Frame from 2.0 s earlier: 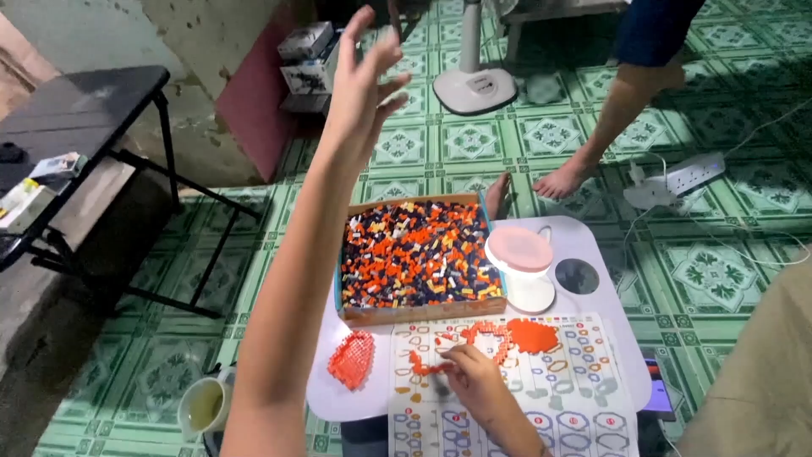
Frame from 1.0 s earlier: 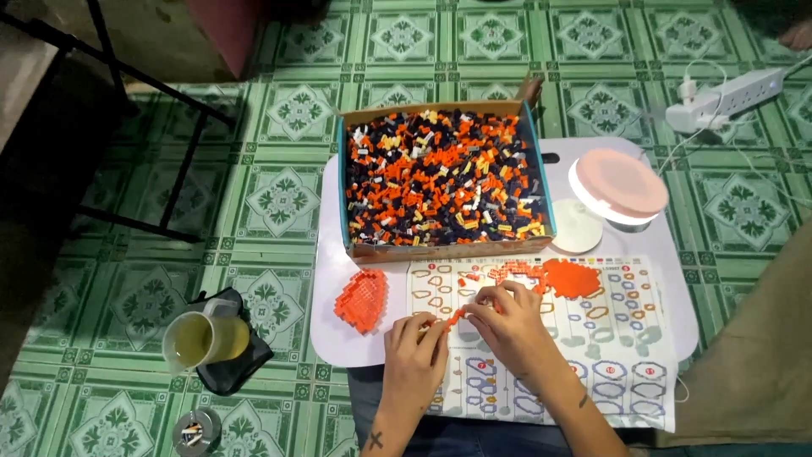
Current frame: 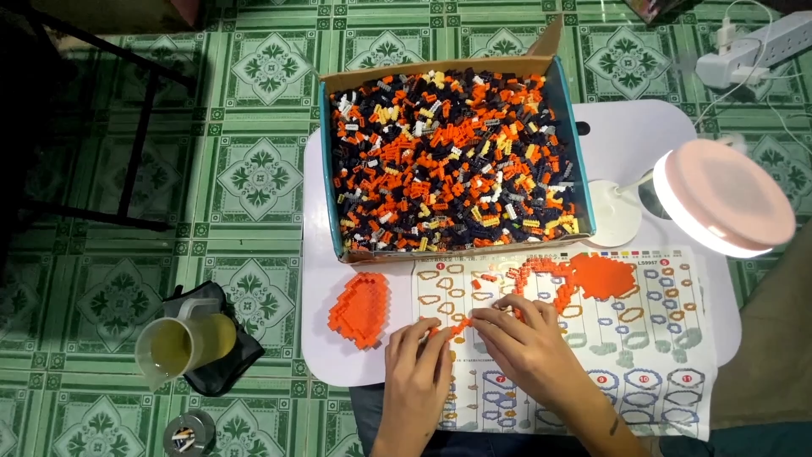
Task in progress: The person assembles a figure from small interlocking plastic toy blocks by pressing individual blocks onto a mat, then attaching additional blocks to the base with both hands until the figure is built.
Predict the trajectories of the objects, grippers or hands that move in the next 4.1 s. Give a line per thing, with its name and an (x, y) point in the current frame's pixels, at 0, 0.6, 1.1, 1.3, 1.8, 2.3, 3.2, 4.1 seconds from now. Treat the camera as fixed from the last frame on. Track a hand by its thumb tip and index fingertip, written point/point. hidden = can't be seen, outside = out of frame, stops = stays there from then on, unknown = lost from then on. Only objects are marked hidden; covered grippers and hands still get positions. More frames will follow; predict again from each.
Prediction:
curved strip of orange blocks: (457, 328) (454, 325) (452, 326) (453, 324) (456, 331) (448, 325) (443, 315) (438, 314)
left hand: (448, 353)/(449, 330) (442, 358)/(447, 328) (440, 356)/(446, 329) (442, 356)/(445, 328) (445, 354)/(450, 329) (456, 356)/(460, 332) (459, 339)/(460, 320) (447, 331)/(451, 317)
right hand: (484, 343)/(473, 321) (484, 342)/(472, 318) (482, 341)/(469, 318) (488, 332)/(481, 314) (479, 332)/(473, 319) (491, 253)/(490, 236) (505, 311)/(499, 301) (479, 331)/(475, 324)

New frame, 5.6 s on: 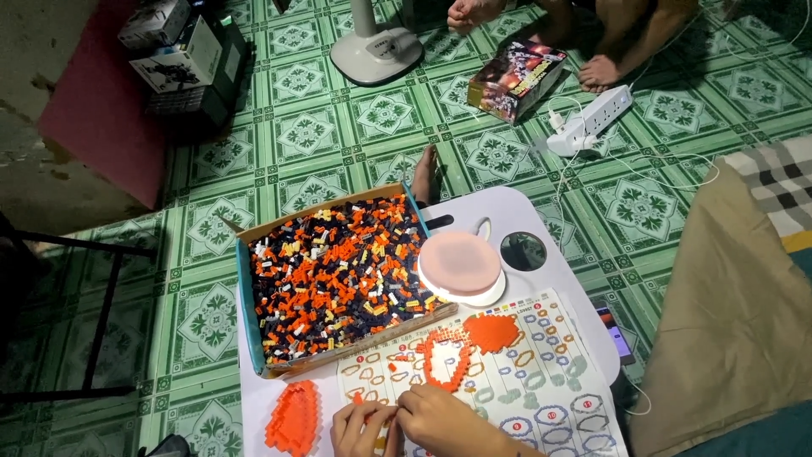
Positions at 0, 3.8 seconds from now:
curved strip of orange blocks: (378, 414) (367, 381)
right hand: (413, 423)/(409, 418) (409, 392)/(405, 390)

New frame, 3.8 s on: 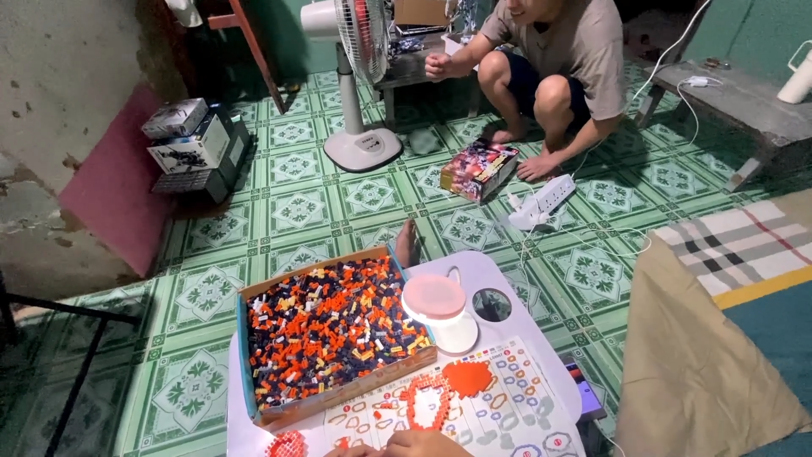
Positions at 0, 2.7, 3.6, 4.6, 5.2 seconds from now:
curved strip of orange blocks: (353, 446) (349, 448) outside (355, 453) (350, 453)

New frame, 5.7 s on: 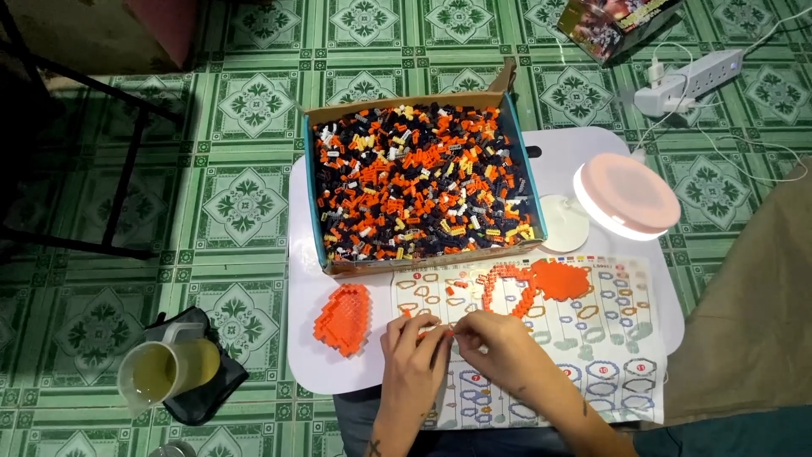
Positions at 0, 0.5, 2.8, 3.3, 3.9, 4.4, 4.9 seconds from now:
curved strip of orange blocks: (429, 328) (433, 341) (419, 322) (417, 320) (415, 319) (415, 325) (433, 334)
right hand: (464, 348)/(460, 340) (470, 336)/(461, 326) (463, 336)/(470, 331) (462, 329)/(464, 329) (471, 333)/(473, 327) (467, 336)/(471, 327) (478, 344)/(475, 333)

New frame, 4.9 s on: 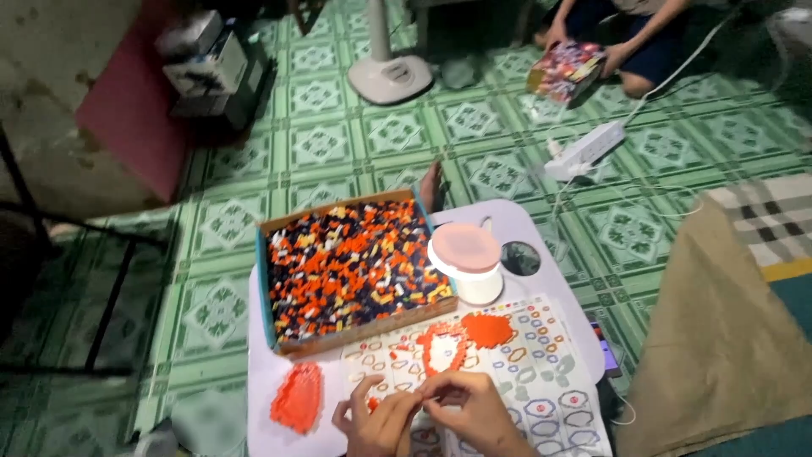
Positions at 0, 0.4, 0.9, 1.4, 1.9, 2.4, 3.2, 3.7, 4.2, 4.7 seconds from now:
curved strip of orange blocks: (387, 405) (384, 406) (389, 411) (383, 434) (375, 410) (370, 406) stops
left hand: (413, 405)/(419, 395) (408, 412)/(416, 395) (409, 418)/(404, 403) (401, 445)/(385, 414) (384, 426)/(377, 408) (378, 421)/(373, 404) (393, 413)/(390, 393) (388, 413)/(392, 392) (388, 411)/(388, 395) (388, 410)/(386, 398)
right hand: (428, 410)/(425, 398) (423, 410)/(422, 401) (423, 413)/(422, 401) (415, 437)/(416, 425) (403, 410)/(398, 407) (398, 400)/(393, 393) (403, 392)/(400, 378) (424, 401)/(403, 383) (414, 400)/(410, 393) (403, 403)/(398, 392)

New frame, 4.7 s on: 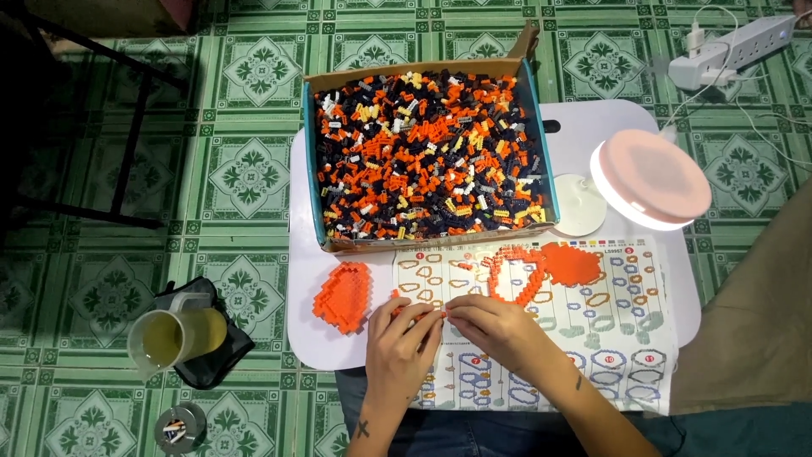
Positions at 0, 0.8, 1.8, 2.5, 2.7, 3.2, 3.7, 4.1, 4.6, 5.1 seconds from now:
oval ring of orange blocks: (515, 275) (515, 275) (515, 275) (515, 275) (515, 275) (515, 275) (518, 269) (520, 277) (566, 273) (565, 281)
left hand: (437, 325)/(437, 314) (438, 327)/(438, 314) (438, 326)/(439, 313) (438, 327)/(439, 314) (438, 327)/(439, 314) (442, 328)/(439, 312) (438, 327)/(438, 314) (439, 328)/(439, 312) (498, 404)/(503, 374) unknown
right hand: (455, 323)/(452, 311) (457, 324)/(451, 316) (454, 325)/(451, 318) (456, 325)/(449, 316) (456, 325)/(449, 315) (462, 323)/(454, 313) (475, 309)/(472, 291) (513, 320)/(505, 301) (518, 292)/(516, 277) (485, 282)/(476, 268)

